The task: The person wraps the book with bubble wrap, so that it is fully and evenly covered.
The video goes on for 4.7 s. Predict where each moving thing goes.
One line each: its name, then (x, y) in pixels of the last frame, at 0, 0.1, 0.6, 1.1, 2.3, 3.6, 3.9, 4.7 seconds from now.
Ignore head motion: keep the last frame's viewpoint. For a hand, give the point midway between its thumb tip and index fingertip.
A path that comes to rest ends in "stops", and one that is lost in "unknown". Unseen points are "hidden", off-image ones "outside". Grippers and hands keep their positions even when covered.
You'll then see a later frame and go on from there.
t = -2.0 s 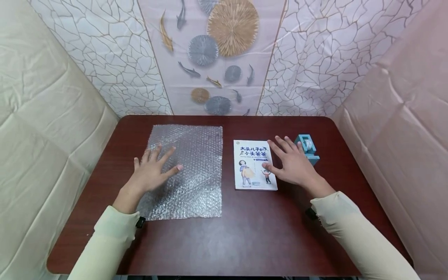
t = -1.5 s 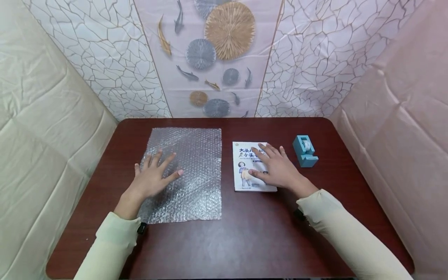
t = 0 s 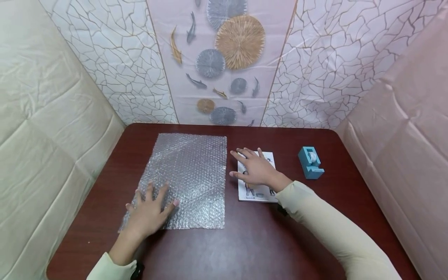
clear bubble wrap sheet: (185, 178) (185, 178) (185, 178) (185, 178) (183, 178) (180, 182) (180, 182) (178, 185)
left hand: (178, 191) (176, 192) (172, 200) (171, 200) (172, 203) (163, 204) (162, 204) (155, 204)
right hand: (235, 162) (234, 162) (228, 160) (223, 158) (221, 156) (222, 163) (221, 164) (220, 167)

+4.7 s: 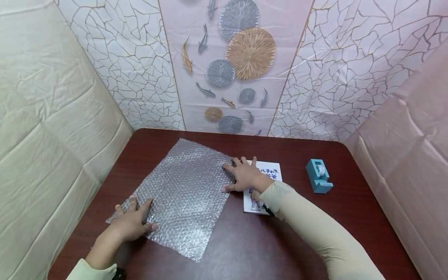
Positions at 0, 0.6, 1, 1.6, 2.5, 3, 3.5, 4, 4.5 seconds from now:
left hand: (159, 210) (156, 210) (152, 212) (150, 212) (159, 193) (179, 187) (201, 185) (216, 183) (230, 185)
right hand: (226, 176) (225, 179) (224, 181) (224, 184) (235, 179) (252, 181) (268, 184) (281, 187) (284, 189)

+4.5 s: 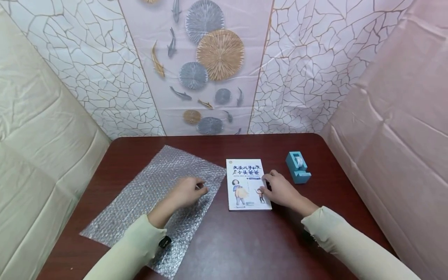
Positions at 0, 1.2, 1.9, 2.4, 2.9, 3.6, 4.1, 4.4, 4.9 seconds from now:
left hand: (212, 185) (233, 187) (235, 191) (237, 185) (242, 188) (240, 185) (238, 186) (236, 186) (230, 187)

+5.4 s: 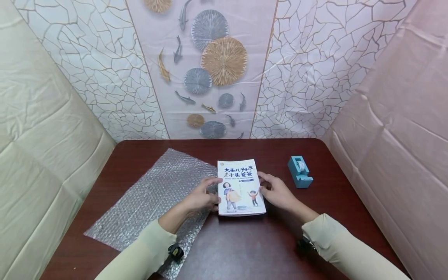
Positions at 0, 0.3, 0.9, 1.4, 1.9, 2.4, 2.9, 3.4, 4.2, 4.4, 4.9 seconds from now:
white illustrated children's book: (239, 186) (236, 187) (229, 186) (222, 187) (213, 188) (206, 189) (200, 190) (197, 190) (190, 191) (189, 191) (184, 192)
left hand: (226, 190) (222, 190) (215, 189) (208, 189) (199, 190) (193, 191) (188, 192) (184, 192) (177, 193) (176, 193) (172, 194)
right hand: (262, 179) (259, 180) (252, 180) (244, 181) (236, 182) (230, 182) (225, 184) (221, 184) (215, 185) (213, 185) (209, 186)

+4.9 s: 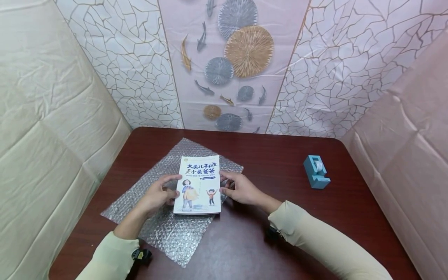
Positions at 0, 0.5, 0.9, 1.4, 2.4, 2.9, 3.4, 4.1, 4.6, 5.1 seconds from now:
white illustrated children's book: (199, 184) (193, 184) (187, 184) stops
left hand: (186, 185) (180, 185) (175, 184) (173, 184) stops
right hand: (224, 180) (217, 181) (213, 180) (211, 181) (208, 183) stops

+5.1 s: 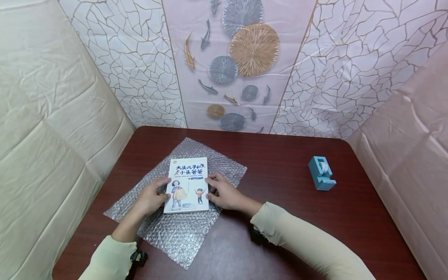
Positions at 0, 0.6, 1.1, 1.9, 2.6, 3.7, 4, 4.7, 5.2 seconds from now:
left hand: (174, 187) (174, 187) (174, 186) (175, 183) (176, 176) (177, 165) stops

